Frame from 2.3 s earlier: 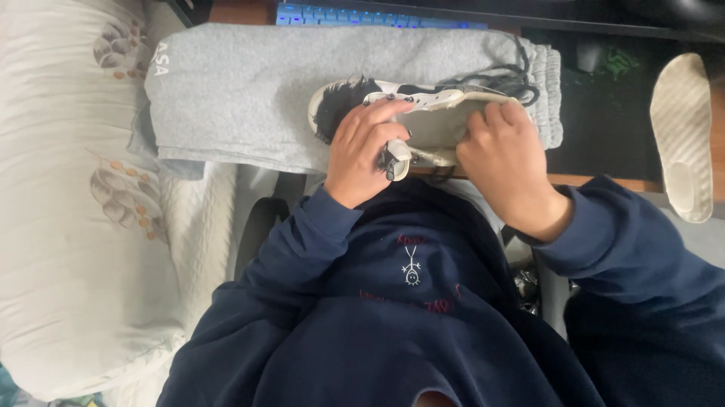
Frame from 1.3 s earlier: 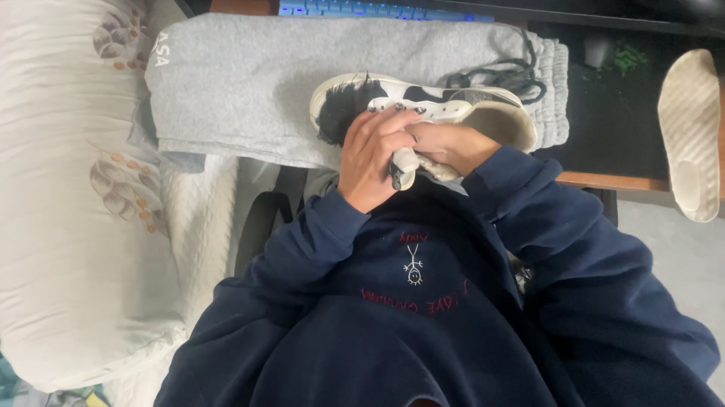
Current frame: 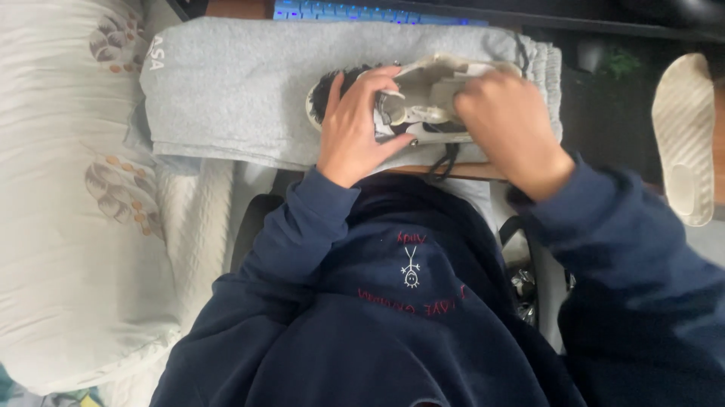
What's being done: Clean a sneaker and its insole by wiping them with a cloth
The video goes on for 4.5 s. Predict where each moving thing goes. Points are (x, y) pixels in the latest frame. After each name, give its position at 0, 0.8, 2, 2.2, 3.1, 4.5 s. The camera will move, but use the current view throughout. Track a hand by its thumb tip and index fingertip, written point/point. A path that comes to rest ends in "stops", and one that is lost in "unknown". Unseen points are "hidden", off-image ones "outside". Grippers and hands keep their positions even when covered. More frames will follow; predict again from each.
left hand: (410, 139)/(393, 95) (413, 138)/(389, 103) (413, 141)/(387, 111) (413, 141)/(389, 102) (412, 136)/(388, 84) (424, 145)/(400, 121)
right hand: (472, 106)/(474, 114) (433, 114)/(429, 123) (424, 102)/(412, 105) (434, 104)/(413, 104) (440, 97)/(431, 105) (397, 115)/(400, 124)

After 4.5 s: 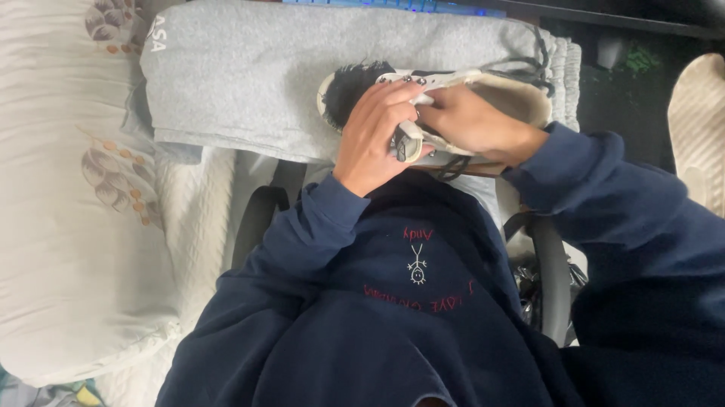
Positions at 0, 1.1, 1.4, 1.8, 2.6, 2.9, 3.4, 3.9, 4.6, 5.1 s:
left hand: (439, 142)/(417, 116) (431, 152)/(440, 116) (434, 155)/(442, 128) (431, 151)/(441, 135) (433, 161)/(430, 144) (431, 150)/(425, 140) (431, 150)/(422, 137) (430, 147)/(417, 128) (424, 147)/(415, 128) (427, 148)/(410, 134)
right hand: (411, 110)/(413, 118) (404, 124)/(400, 124) (411, 112)/(402, 111) (432, 129)/(418, 122) (470, 131)/(469, 137) (502, 132)/(500, 146) (486, 138)/(491, 150) (478, 129)/(443, 120) (486, 138)/(488, 147) (479, 124)/(456, 121)

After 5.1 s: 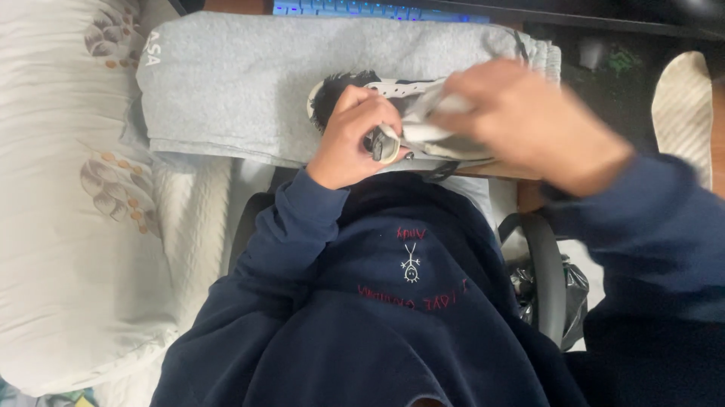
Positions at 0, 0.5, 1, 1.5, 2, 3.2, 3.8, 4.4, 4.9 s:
black and white sneaker: (415, 113) (414, 126) (415, 129) (415, 129) (417, 134) (415, 134) (412, 134) (414, 135) (418, 131)
white cleaning cloth: (431, 116) (441, 146) (454, 181) hidden hidden (526, 187) (539, 182) (552, 177) (600, 128)
left hand: (413, 148)/(395, 134) (415, 169)/(389, 167) (406, 150)/(380, 171) (403, 163)/(385, 167) (406, 174)/(383, 175) (405, 154)/(381, 174) (409, 168)/(387, 170) (397, 148)/(381, 173) (412, 170)/(398, 165)
right hand: (461, 123)/(438, 121) (471, 153)/(471, 170) (499, 189)/(465, 172) (425, 146)/(412, 151) (434, 154)/(427, 163) (576, 192)/(525, 171) (457, 162)/(458, 178) (592, 176)/(552, 170) (628, 136)/(613, 148)

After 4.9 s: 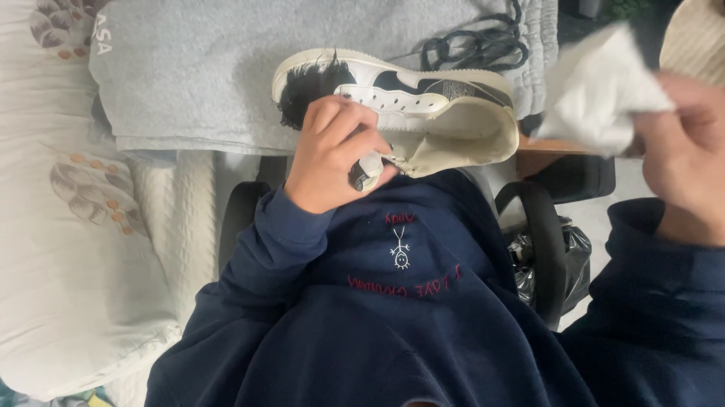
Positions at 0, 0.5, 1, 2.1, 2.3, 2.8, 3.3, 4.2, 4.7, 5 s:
black and white sneaker: (397, 111) (397, 104) (395, 118) (363, 101) (358, 99) (349, 100) (347, 94) (343, 85) (330, 88) (335, 85)
white cleaning cloth: (598, 93) (604, 62) (602, 69) stops
beige insole: (694, 45) (694, 45) (694, 45) (694, 45) (694, 45) (694, 45) (694, 45) (694, 45) (703, 62) (705, 66)
left hand: (393, 154)/(378, 150) (399, 144)/(380, 136) (380, 150)/(384, 164) (348, 167)/(361, 175) (350, 162)/(359, 171) (350, 163)/(353, 178) (351, 138)/(338, 134) (317, 78)/(307, 50) (288, 71)/(297, 45) (300, 70)/(295, 52)
right hand: (630, 98)/(612, 113) (620, 77)/(638, 65) (553, 153)/(572, 98) (498, 157)/(522, 60) (495, 149)/(511, 53) (494, 138)/(497, 51) (448, 112)/(454, 59) (557, 80)/(553, 53) unknown

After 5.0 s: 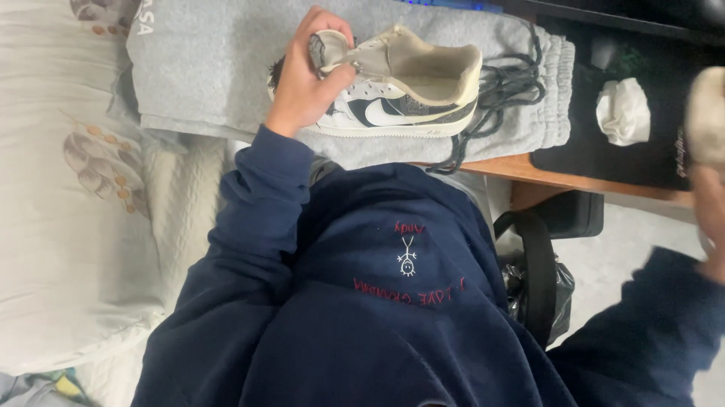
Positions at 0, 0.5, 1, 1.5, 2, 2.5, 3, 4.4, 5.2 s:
black and white sneaker: (377, 88) (378, 85) (376, 87) (365, 86) (359, 85) (357, 86) (358, 84) (361, 86) (364, 83)
beige insole: (707, 119) (611, 114) (510, 58) (467, 60) (467, 47) (451, 54) (399, 65) (400, 72) (394, 78)
left hand: (347, 69)/(346, 52) (361, 68)/(357, 54) (356, 79)/(354, 50) (329, 63)/(331, 41) (330, 62)/(332, 47) (329, 58)/(331, 44) (330, 59)/(332, 47) stops
right hand: (676, 168)/(703, 150) (609, 199)/(658, 113) (537, 76)/(535, 12) (478, 71)/(479, 37) (417, 95)/(414, 31) (464, 92)/(509, 12) (412, 96)/(410, 29) (431, 89)/(444, 78) (413, 127)/(437, 99)

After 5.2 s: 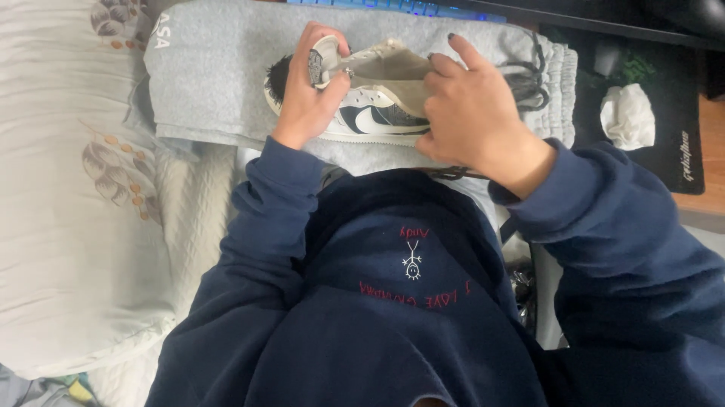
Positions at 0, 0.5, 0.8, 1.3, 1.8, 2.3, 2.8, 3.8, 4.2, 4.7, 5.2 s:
black and white sneaker: (369, 95) (372, 96) (368, 99) (367, 96) (370, 100) (363, 96) (360, 95) (288, 89) (294, 85) stops
white cleaning cloth: (628, 116) (628, 116) (628, 116) (628, 116) (628, 116) (628, 116) (628, 116) (628, 116) (628, 116) (626, 97) (456, 147)
left hand: (341, 75)/(343, 61) (342, 75)/(344, 60) (340, 75)/(340, 65) (344, 73)/(344, 61) (347, 74)/(347, 62) (355, 73)/(352, 60) (341, 73)/(363, 55) (280, 95)/(257, 65) (281, 95)/(258, 57) (387, 151)/(381, 127) (441, 126)/(447, 112)
right hand: (417, 137)/(440, 110) (423, 137)/(453, 126) (414, 143)/(420, 97) (409, 137)/(421, 121) (408, 135)/(427, 118) (374, 144)/(394, 110) (374, 139)/(389, 111) (327, 51)/(305, 48) (637, 61)/(627, 53) (634, 106)/(634, 115) (442, 149)/(456, 149)

